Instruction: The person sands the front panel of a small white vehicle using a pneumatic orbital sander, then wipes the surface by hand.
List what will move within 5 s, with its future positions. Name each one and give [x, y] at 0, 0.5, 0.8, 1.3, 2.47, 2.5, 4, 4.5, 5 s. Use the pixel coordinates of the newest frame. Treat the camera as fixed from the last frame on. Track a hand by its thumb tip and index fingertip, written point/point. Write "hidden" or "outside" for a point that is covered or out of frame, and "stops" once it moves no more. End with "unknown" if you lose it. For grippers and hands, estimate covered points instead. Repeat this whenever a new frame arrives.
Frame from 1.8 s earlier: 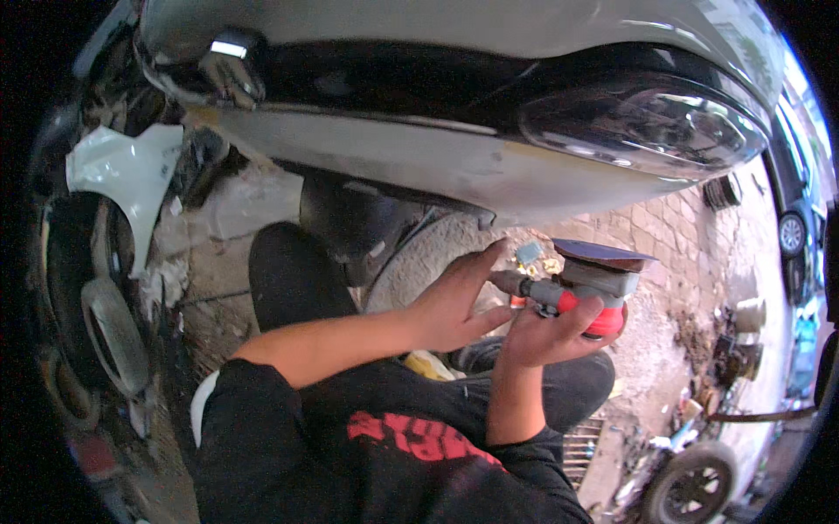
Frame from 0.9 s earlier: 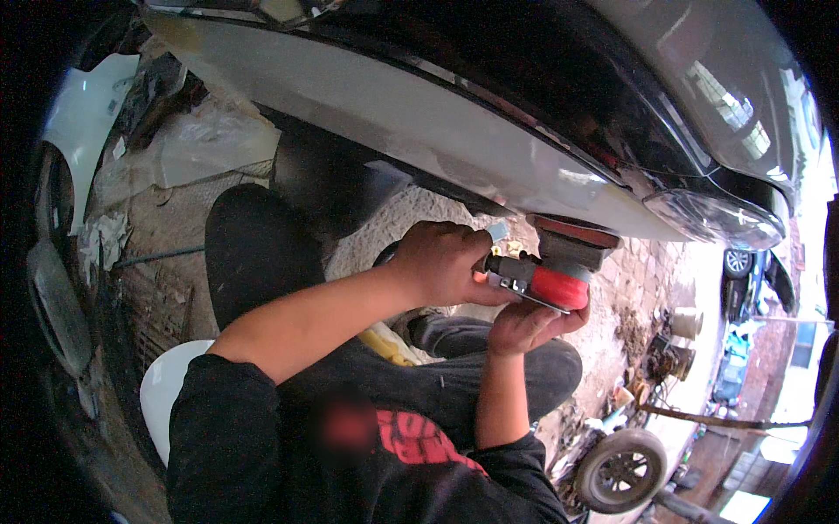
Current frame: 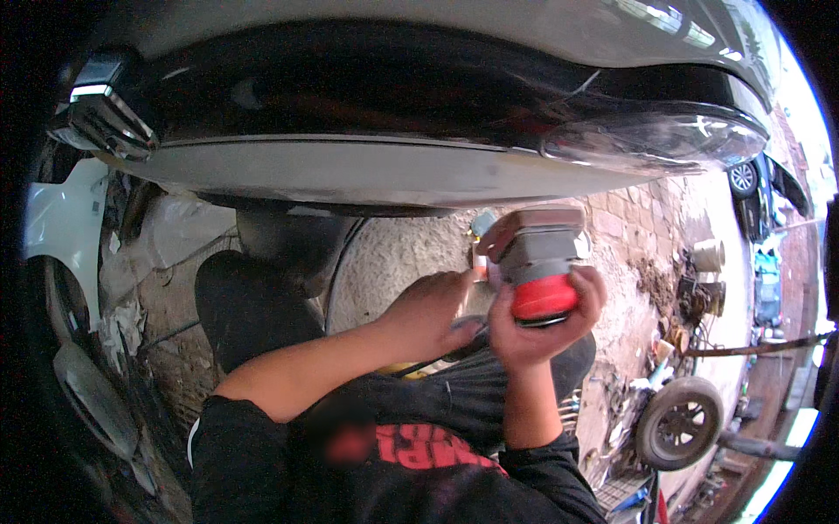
red and grey pneumatic sander: [540, 262] [549, 257] [563, 249] [540, 252] [529, 251] [522, 250] [594, 282] stops
left hand: [472, 327]/[472, 279] [462, 333]/[462, 312] [459, 335]/[457, 315] [457, 340]/[455, 320] [449, 341]/[448, 324] [448, 341]/[448, 324] [401, 216]/[358, 168] [545, 219]/[581, 172] [466, 213]/[485, 164]
right hand: [511, 288]/[578, 273] [514, 270]/[587, 267] [536, 262]/[604, 267] [510, 270]/[584, 267] [493, 271]/[569, 261] [481, 273]/[560, 261] [577, 292]/[621, 291] [564, 288]/[610, 286] [567, 291]/[609, 292]

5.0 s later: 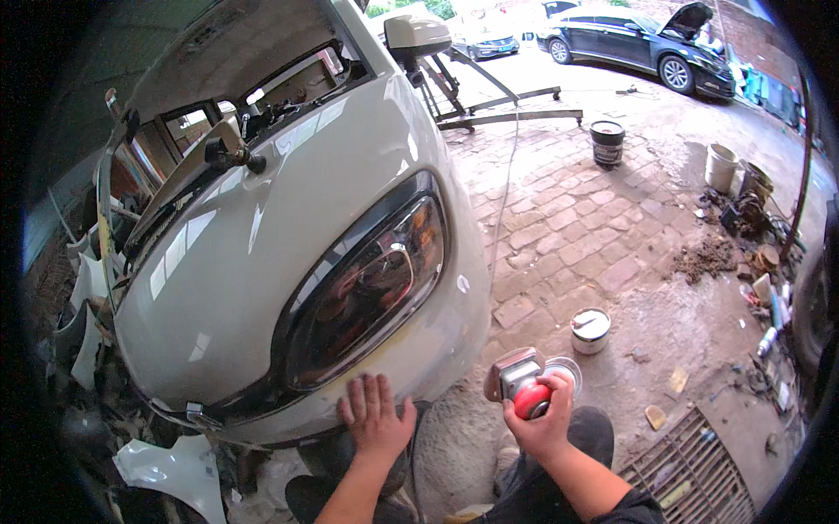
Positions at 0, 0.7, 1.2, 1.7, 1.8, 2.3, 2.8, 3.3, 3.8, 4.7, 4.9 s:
red and grey pneumatic sander: [524, 385] [519, 389] [495, 395] [386, 408] [400, 402] [408, 402] [477, 357] [522, 331] [527, 347] [543, 330] [539, 332]
left hand: [405, 402]/[376, 375] [449, 383]/[420, 343] [368, 418]/[339, 400] [361, 426]/[333, 407] [360, 426]/[332, 408] [361, 426]/[333, 409] [361, 428]/[329, 412] [368, 423]/[329, 408] [445, 373]/[431, 343] [251, 407]/[234, 421] [225, 411]/[221, 422]
right hand: [510, 405]/[543, 379] [507, 410]/[537, 380] [487, 414]/[508, 385] [391, 436]/[394, 404] [403, 424]/[410, 393] [414, 426]/[417, 400] [471, 373]/[497, 346] [511, 339]/[552, 316] [520, 353]/[547, 325] [533, 333]/[561, 315] [529, 334]/[553, 313]

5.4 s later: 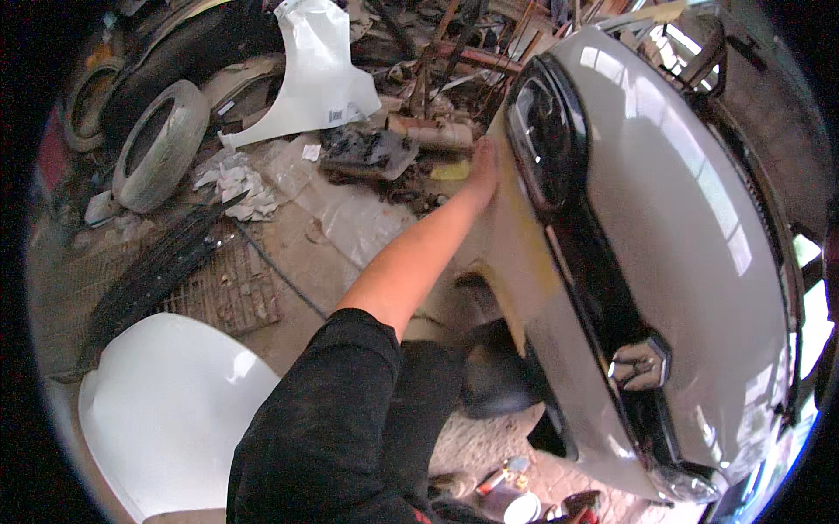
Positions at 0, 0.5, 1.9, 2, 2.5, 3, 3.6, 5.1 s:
red and grey pneumatic sander: [582, 508] hidden hidden hidden [541, 512] [503, 444] [416, 195] [448, 240]
left hand: [486, 142]/[489, 145] [499, 197]/[485, 175] [465, 227]/[462, 213] [457, 248]/[450, 234] [387, 266]/[385, 270] [442, 509]/[444, 438] [414, 181]/[407, 194] [449, 236]/[426, 243]
right hand: [588, 503]/[590, 505] [584, 506]/[584, 510] [580, 505]/[582, 513] [580, 502]/[582, 510] [525, 502]/[558, 508] [444, 475]/[538, 475] [434, 448]/[448, 427] [467, 419]/[529, 394]

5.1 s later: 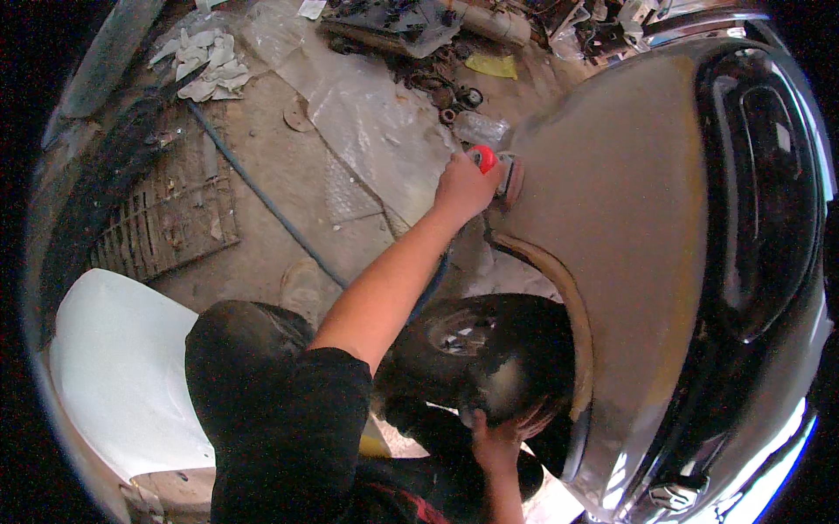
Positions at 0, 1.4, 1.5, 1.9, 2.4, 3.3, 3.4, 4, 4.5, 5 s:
red and grey pneumatic sander: [496, 172] [495, 178] [499, 179] [494, 183] [495, 180] [494, 189] [495, 180] stops
left hand: [500, 168]/[460, 163] [496, 174]/[460, 164] [500, 176]/[462, 165] [495, 179]/[459, 170] [498, 176]/[461, 171] [492, 186]/[456, 175] [494, 179]/[459, 171] stops
right hand: [469, 413]/[542, 401] [473, 410]/[544, 399] [473, 410]/[544, 400] [471, 414]/[531, 396] [471, 411]/[540, 398] [470, 411]/[543, 400] [471, 409]/[546, 400] [472, 412]/[539, 398] [472, 416]/[537, 401] outside/[558, 497]

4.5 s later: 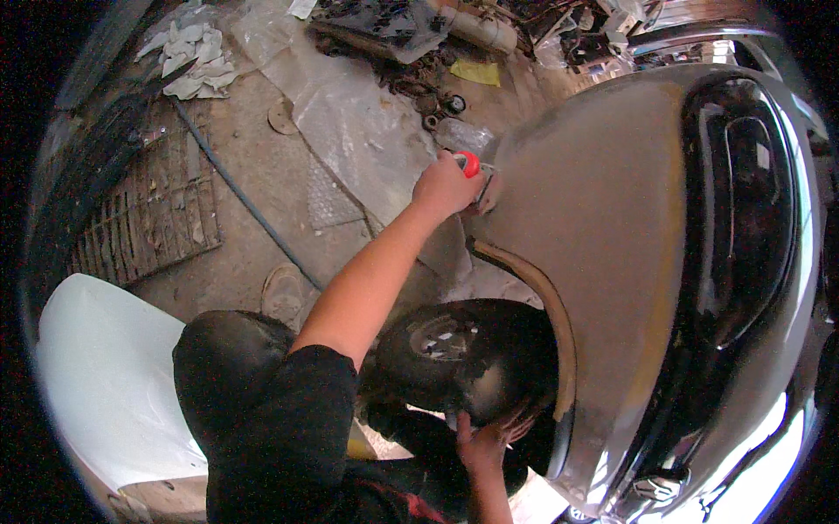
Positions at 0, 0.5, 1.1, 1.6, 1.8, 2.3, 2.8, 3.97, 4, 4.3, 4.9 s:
red and grey pneumatic sander: [478, 177] [477, 182] [477, 184] [476, 182] [478, 182] [477, 185] [481, 179] [479, 194] [481, 195] [473, 197] [483, 203]
left hand: [481, 178]/[445, 164] [477, 182]/[441, 167] [479, 183]/[445, 169] [480, 181]/[449, 171] [481, 181]/[447, 169] [479, 185]/[444, 169] [483, 178]/[447, 165] [484, 192]/[448, 172] [486, 193]/[449, 172] [480, 189]/[444, 179] [484, 195]/[450, 185]
right hand: [456, 418]/[519, 401] [524, 517]/[552, 489] [537, 508]/[559, 490] [546, 505]/[563, 494] [549, 498]/[564, 491] [522, 417]/[534, 410] [500, 381]/[506, 371] stops

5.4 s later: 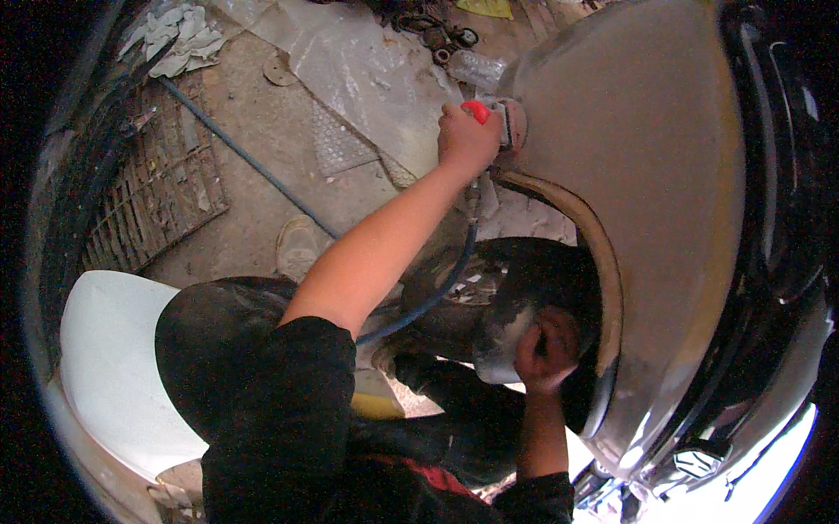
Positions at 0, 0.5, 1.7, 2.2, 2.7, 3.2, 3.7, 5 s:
red and grey pneumatic sander: [494, 122] [505, 131] [516, 126] [518, 125] [511, 119] [576, 144] [527, 134] [541, 105]
left hand: [497, 117]/[458, 112] [507, 123]/[467, 118] [517, 121]/[482, 113] [519, 117]/[485, 109] [511, 113]/[477, 109] [587, 141]/[542, 125] [529, 122]/[499, 117] [549, 91]/[524, 88]

